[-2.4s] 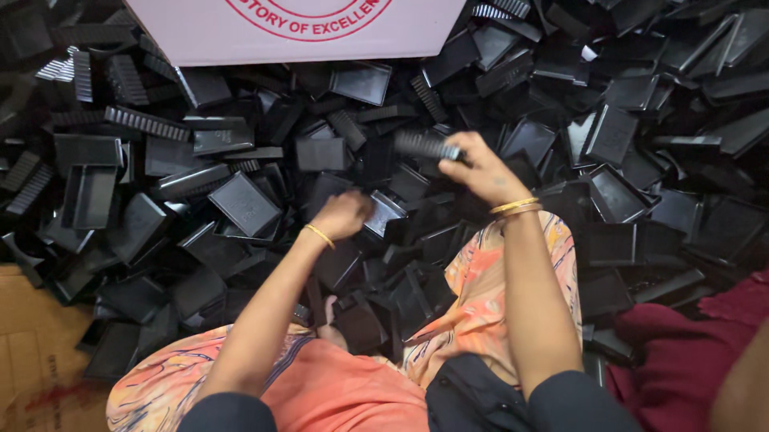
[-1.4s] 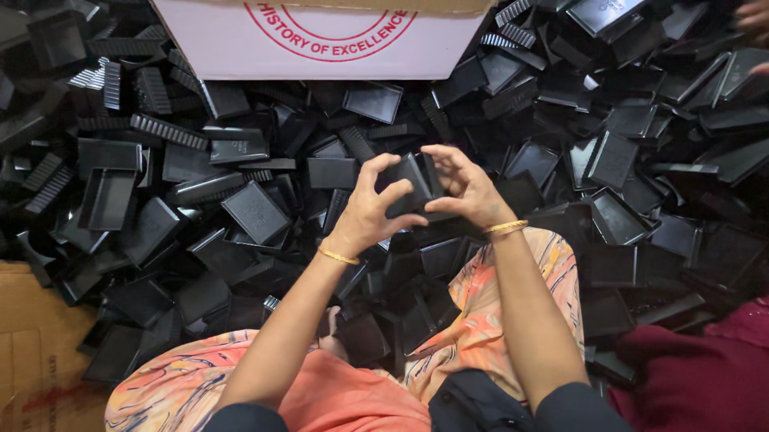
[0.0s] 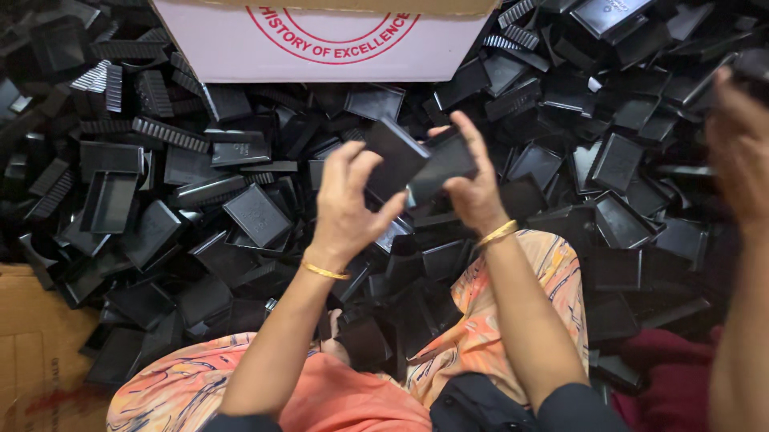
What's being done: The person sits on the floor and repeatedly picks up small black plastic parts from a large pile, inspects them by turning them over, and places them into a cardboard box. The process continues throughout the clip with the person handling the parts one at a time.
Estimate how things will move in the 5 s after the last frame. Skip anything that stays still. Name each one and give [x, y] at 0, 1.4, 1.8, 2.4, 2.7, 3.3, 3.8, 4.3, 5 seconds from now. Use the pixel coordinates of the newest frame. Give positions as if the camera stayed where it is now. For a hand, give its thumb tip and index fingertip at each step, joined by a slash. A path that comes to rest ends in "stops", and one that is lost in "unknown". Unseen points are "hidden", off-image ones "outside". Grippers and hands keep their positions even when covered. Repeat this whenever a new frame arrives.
black ribbed plastic tray: [442, 166] [430, 179] [415, 172] hidden hidden hidden hidden hidden hidden
black plastic lid: [392, 158] [413, 186] [411, 178] hidden hidden hidden hidden hidden hidden
black ribbed plastic tray: hidden hidden hidden hidden hidden [467, 183] [513, 191] [434, 210] [438, 188]
black plastic lid: hidden hidden hidden hidden hidden hidden [477, 182] [426, 212] [425, 198]
left hand: [402, 195]/[374, 152] [408, 227]/[408, 182] [394, 193]/[380, 161] [331, 29]/[317, 5] [445, 223]/[441, 206] [447, 214]/[447, 192] [481, 186]/[469, 172] [450, 238]/[430, 202] [434, 228]/[411, 192]
right hand: [447, 189]/[452, 117] [428, 221]/[427, 136] [438, 183]/[425, 148] [632, 160]/[644, 125] outside/[758, 122] [632, 143]/[595, 117] [697, 109]/[664, 97] [450, 181]/[446, 158] [461, 193]/[454, 143]

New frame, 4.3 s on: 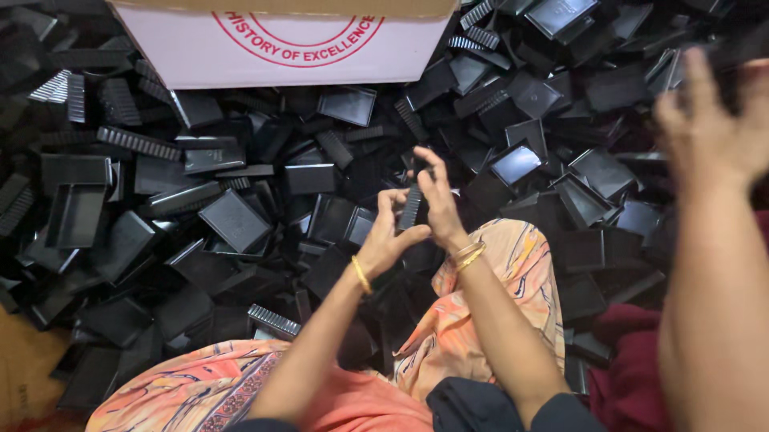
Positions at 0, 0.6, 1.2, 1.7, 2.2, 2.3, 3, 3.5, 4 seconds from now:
black ribbed plastic tray: [412, 204] [414, 182] [404, 188] hidden hidden hidden hidden hidden hidden
black plastic lid: [405, 206] [402, 191] [407, 196] hidden hidden hidden hidden hidden hidden
black ribbed plastic tray: hidden hidden hidden [397, 203] [402, 191] [405, 190] [410, 193] [431, 191] [433, 186]
left hand: [429, 230]/[408, 196] [413, 220]/[389, 186] [392, 214]/[382, 185] [332, 68]/[320, 40] [417, 212]/[386, 162] [425, 213]/[395, 160] [417, 217]/[401, 167] [427, 225]/[419, 183] [438, 222]/[427, 174]
right hand: [426, 175]/[421, 153] [436, 184]/[427, 138] [425, 183]/[423, 159] [413, 256]/[400, 234] [411, 177]/[412, 171] [423, 167]/[421, 166] [452, 182]/[422, 162] [477, 189]/[440, 163] [473, 187]/[442, 160]

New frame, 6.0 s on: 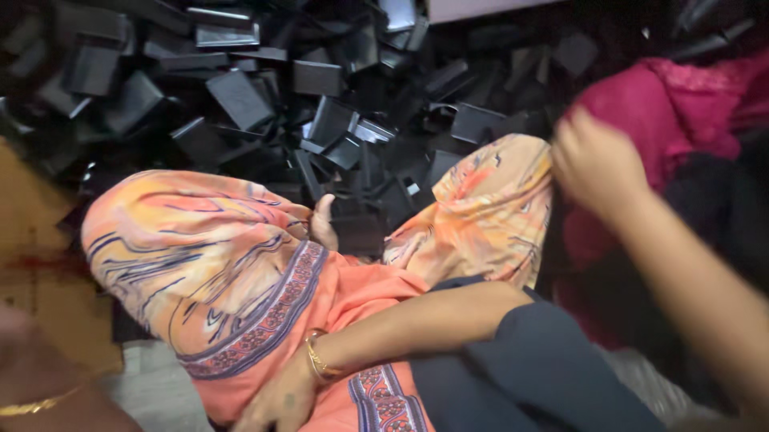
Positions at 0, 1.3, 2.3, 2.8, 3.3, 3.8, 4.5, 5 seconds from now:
black ribbed plastic tray: hidden [220, 332] [342, 221] stops
black plastic lid: hidden hidden hidden [345, 110] [323, 72] [340, 58] [325, 171] [347, 175]
left hand: [37, 254]/outside [229, 356]/[203, 346] [290, 91]/[264, 90] [345, 135]/[340, 123] [369, 142]/[340, 106] [377, 152]/[356, 99] [324, 107]/[319, 99] [351, 129]/[353, 106]

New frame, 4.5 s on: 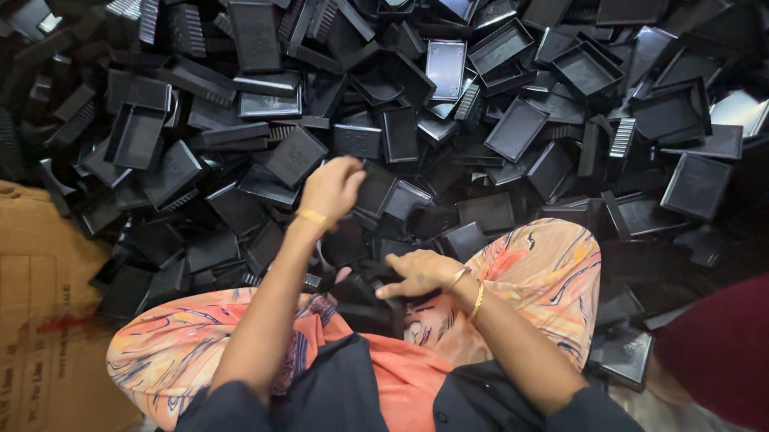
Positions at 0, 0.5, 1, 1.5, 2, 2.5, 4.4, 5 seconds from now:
black plastic lid: [364, 292] [383, 319] [380, 300] stops
black plastic tray: hidden [373, 177] [316, 213] [399, 229] [396, 221] [406, 217] hidden hidden
black plastic lid: hidden hidden [401, 209] [409, 226] [408, 218] [414, 215] hidden hidden
left hand: [362, 182]/[357, 172] [387, 195]/[390, 172] [274, 214]/[284, 210] [406, 261]/[389, 218] [400, 262]/[393, 224] [405, 264]/[399, 221] unknown
right hand: [383, 294]/[394, 266] [376, 313]/[381, 287] [410, 235]/[418, 211] [411, 265]/[413, 197] [419, 251]/[421, 182] [420, 227]/[423, 175] [491, 152]/[507, 135] [490, 152]/[512, 137]

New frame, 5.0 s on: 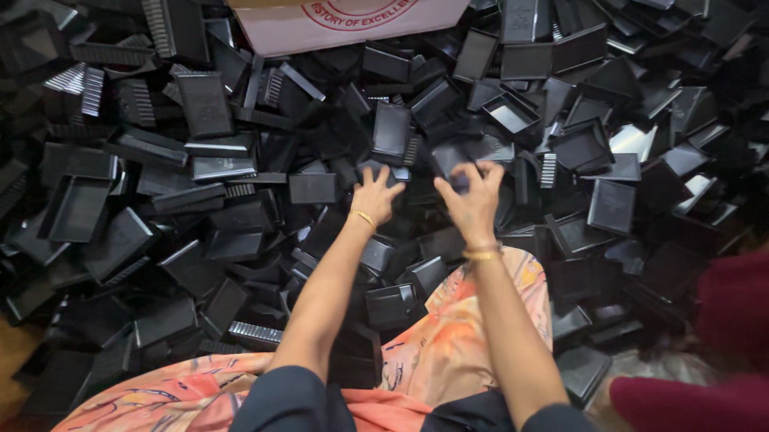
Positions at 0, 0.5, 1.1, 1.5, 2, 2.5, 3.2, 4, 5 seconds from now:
black plastic lid: [454, 164] [396, 228] [392, 227] hidden hidden hidden hidden hidden hidden
black ribbed plastic tray: [384, 175] [383, 233] [387, 221] hidden hidden hidden hidden hidden hidden
black ribbed plastic tray: hidden hidden hidden hidden [440, 164] [422, 225] [421, 213] [380, 250] [377, 235]
black plastic lid: hidden hidden hidden hidden hidden hidden [363, 229] [366, 262] [378, 242]
left hand: [390, 201]/[404, 182] [395, 266]/[381, 215] [378, 252]/[373, 218] unknown
right hand: [441, 189]/[458, 174] [408, 228]/[402, 187] [408, 223]/[405, 198] [410, 172]/[418, 130] [425, 173]/[440, 141] [432, 217]/[437, 193] [433, 205]/[438, 184] [387, 274]/[373, 222] [387, 240]/[388, 210]

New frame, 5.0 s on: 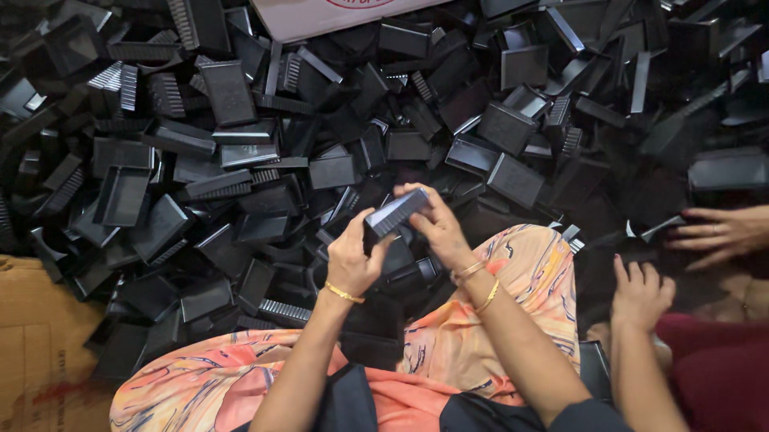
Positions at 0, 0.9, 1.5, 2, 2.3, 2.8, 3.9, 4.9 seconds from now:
black plastic lid: hidden hidden [476, 154] [409, 231] [417, 252] [389, 257] hidden hidden
black ribbed plastic tray: hidden hidden hidden [373, 198] [409, 226] [314, 254] hidden hidden
black ribbed plastic tray: hidden hidden hidden hidden hidden hidden [463, 208] [440, 199]
black plastic lid: hidden hidden hidden hidden hidden hidden [360, 206] [377, 216]
left hand: [390, 235]/[369, 211] [350, 21]/[348, 6] [402, 205]/[406, 179] [384, 226]/[372, 208] [413, 249]/[390, 207] [329, 268]/[300, 246] [360, 229]/[357, 208] [382, 210]/[373, 202]
right hand: [408, 218]/[408, 188] [457, 181]/[472, 155] [470, 184]/[491, 142] [426, 209]/[431, 180] [434, 194]/[432, 180] [412, 269]/[403, 261] [480, 199]/[487, 178] [440, 211]/[443, 178]

